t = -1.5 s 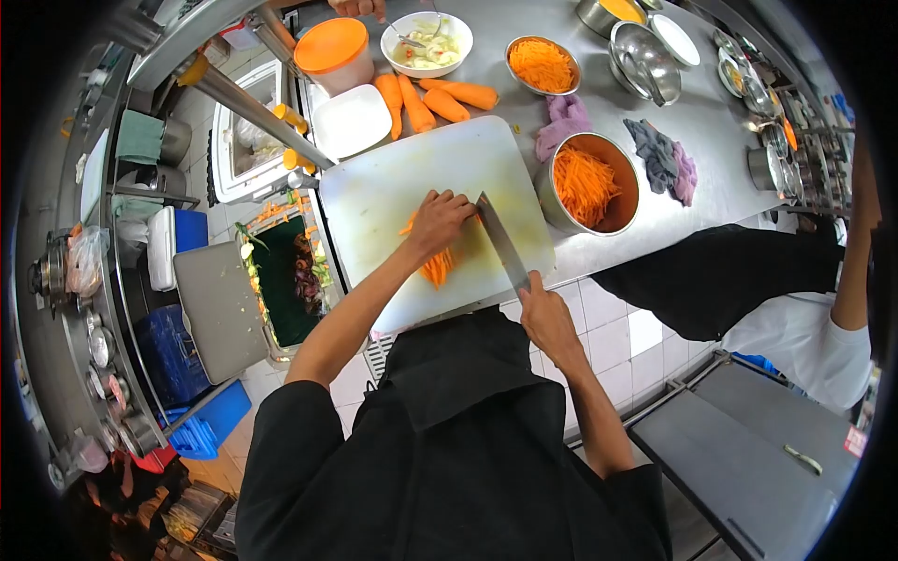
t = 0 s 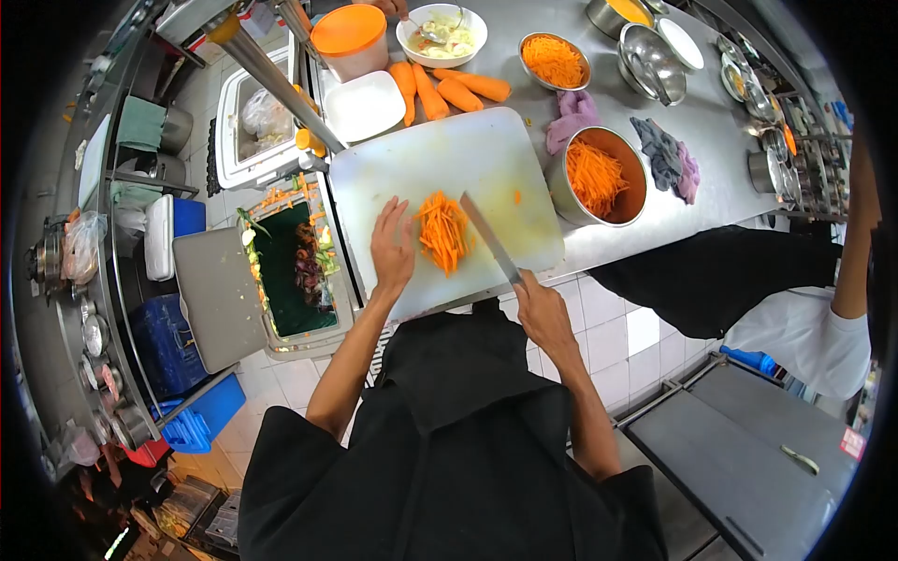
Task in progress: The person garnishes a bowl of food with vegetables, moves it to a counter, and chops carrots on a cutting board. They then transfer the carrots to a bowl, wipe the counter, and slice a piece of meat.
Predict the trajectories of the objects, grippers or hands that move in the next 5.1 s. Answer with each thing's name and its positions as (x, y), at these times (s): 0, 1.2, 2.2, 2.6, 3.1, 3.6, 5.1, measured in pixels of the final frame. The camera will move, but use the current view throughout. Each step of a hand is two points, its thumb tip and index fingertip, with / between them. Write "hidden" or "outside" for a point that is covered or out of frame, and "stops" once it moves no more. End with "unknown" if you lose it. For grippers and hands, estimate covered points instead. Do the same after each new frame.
steel cleaver: (491, 241) (521, 256) (549, 242) (539, 245) (525, 243) (528, 238) (531, 256)
left hand: (413, 214)/(407, 199) (465, 243)/(459, 233) (509, 221)/(502, 215) (500, 215)/(500, 208) (499, 216)/(504, 212) (497, 216)/(504, 214) (464, 219)/(463, 190)
right hand: (526, 286)/(525, 270) (525, 288)/(528, 289) (553, 273)/(555, 275) (548, 288)/(552, 284) (534, 290)/(539, 286) (539, 277)/(550, 268) (530, 282)/(532, 289)

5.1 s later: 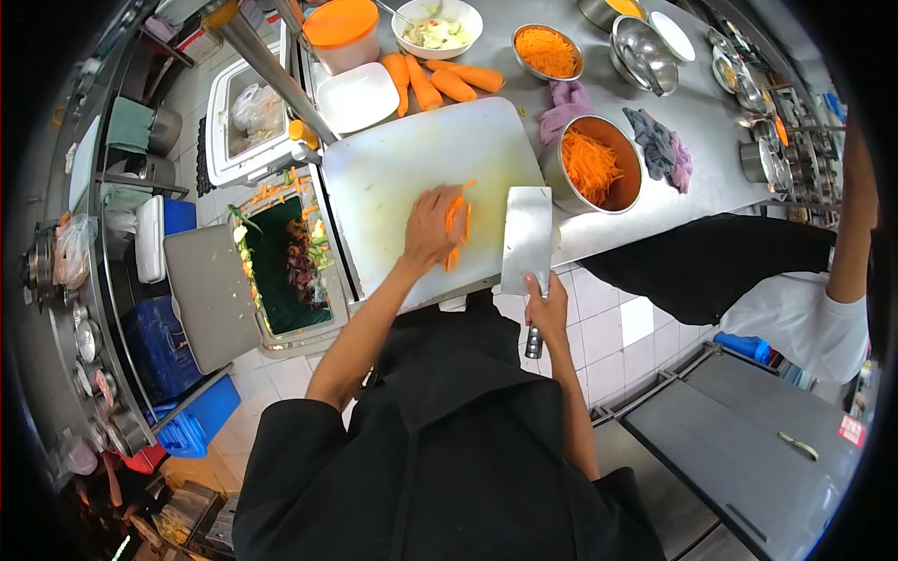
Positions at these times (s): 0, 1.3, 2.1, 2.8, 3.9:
steel cleaver: (528, 244) (565, 236) (666, 233) (611, 208) (516, 196)
bunch of julienned carrot strips: (455, 224) (571, 175) hidden hidden hidden
left hand: (460, 208)/(458, 179) (576, 182)/(570, 152) (597, 186)/(587, 184) (473, 263)/(473, 252) (497, 86)/(495, 59)
right hand: (528, 270)/(529, 278) (545, 259)/(548, 258) (659, 260)/(657, 264) (617, 246)/(614, 246) (529, 246)/(533, 237)

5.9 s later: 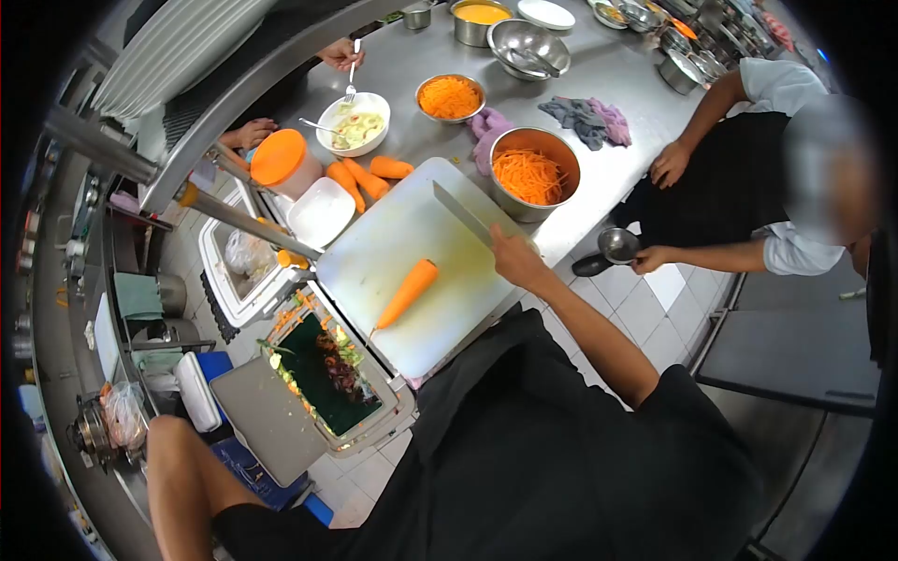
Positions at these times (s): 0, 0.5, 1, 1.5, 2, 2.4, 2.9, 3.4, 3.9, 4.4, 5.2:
steel cleaver: hidden hidden hidden (460, 245) (447, 273) (447, 276) (434, 264) (431, 261) (425, 259) (425, 255) (460, 240)

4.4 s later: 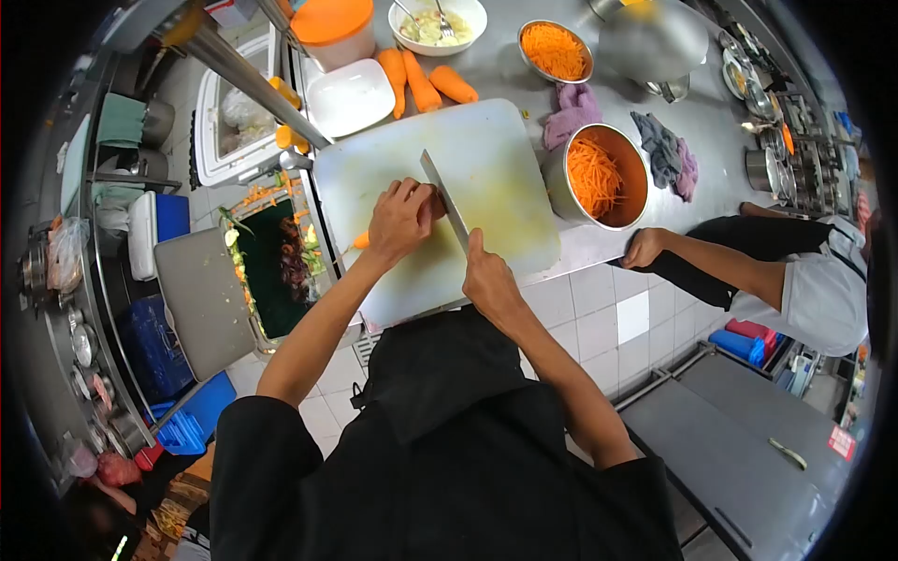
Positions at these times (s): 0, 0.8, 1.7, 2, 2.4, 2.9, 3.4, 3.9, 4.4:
steel cleaver: (448, 203) (494, 208) (509, 224) (469, 262) (457, 252) (445, 227) (441, 218) (540, 240) (539, 239)
large tapered carrot: (397, 223) (418, 228) (404, 246) (404, 246) (404, 249) (399, 244) (400, 242) (401, 243) (398, 271)
left hand: (425, 201)/(429, 191) (453, 247)/(443, 208) (440, 239)/(436, 223) (437, 232)/(438, 224) (434, 234)/(436, 226) (426, 229)/(426, 218) (431, 224)/(429, 209) (436, 263)/(414, 222) (439, 291)/(400, 239)
right hand: (473, 265)/(474, 240) (510, 255)/(517, 237) (522, 278)/(532, 266) (496, 332)/(498, 310) (484, 324)/(487, 301) (473, 287)/(474, 269) (468, 272)/(469, 256) (545, 281)/(553, 268) (540, 279)/(551, 265)

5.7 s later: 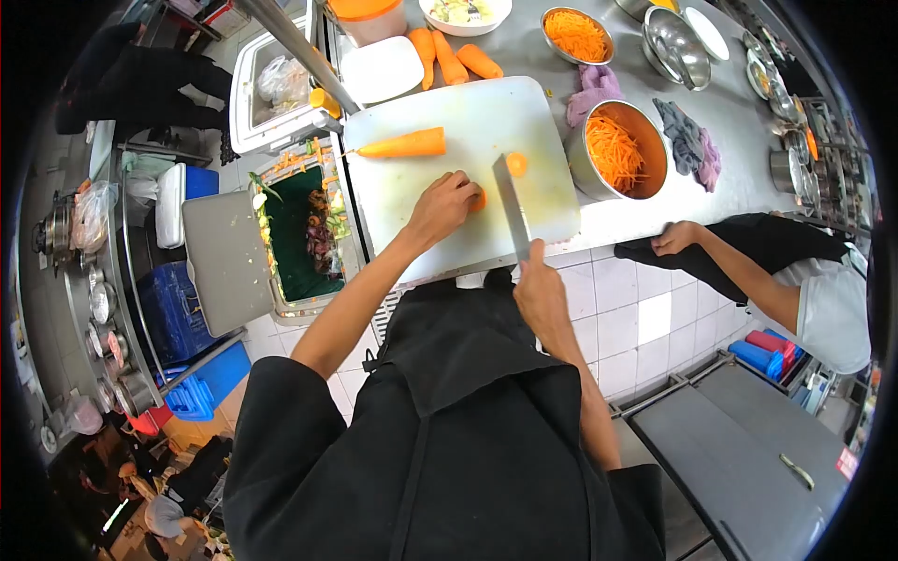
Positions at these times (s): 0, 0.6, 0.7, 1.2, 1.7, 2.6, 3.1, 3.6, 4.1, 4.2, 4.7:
steel cleaver: (512, 209) (495, 209) (492, 208) (488, 207) (486, 207) (481, 207) (478, 207) (473, 211) (469, 208) (468, 205) (511, 215)
left hand: (473, 193)/(474, 188) (467, 200)/(477, 189) (466, 198)/(476, 188) (458, 201)/(473, 187) (459, 203)/(473, 190) (453, 201)/(465, 189) (451, 206)/(463, 194) (448, 200)/(460, 189) (444, 202)/(455, 188) (444, 202)/(455, 190) (448, 191)/(447, 186)
right hand: (527, 260)/(537, 248) (509, 272)/(513, 252) (508, 272)/(513, 251) (501, 267)/(507, 244) (502, 263)/(506, 243) (496, 257)/(503, 237) (494, 257)/(500, 237) (492, 262)/(498, 244) (489, 259)/(494, 241) (486, 255)/(493, 238) (519, 253)/(532, 235)

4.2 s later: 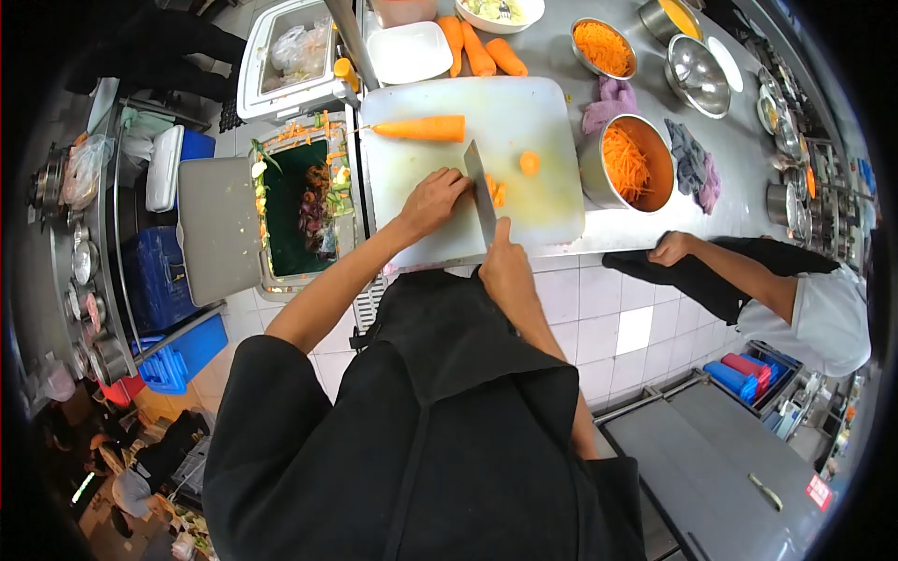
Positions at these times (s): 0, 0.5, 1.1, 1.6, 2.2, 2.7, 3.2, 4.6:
steel cleaver: (481, 195) (523, 210) (538, 228) (560, 235) (525, 234) (554, 219) (671, 251) (509, 139)
left hand: (455, 190)/(468, 180) (462, 179)/(462, 174) (532, 191)/(536, 192) (528, 169)/(518, 151) (435, 173)/(428, 153) (565, 172)/(569, 147) (640, 77)/(643, 79) (386, 139)/(373, 126)
right hand: (494, 247)/(503, 231) (527, 249)/(541, 233) (535, 258)/(543, 241) (552, 262)/(558, 262) (517, 261)/(529, 252) (528, 246)/(542, 238) (652, 279)/(663, 275) (536, 64)/(540, 63)

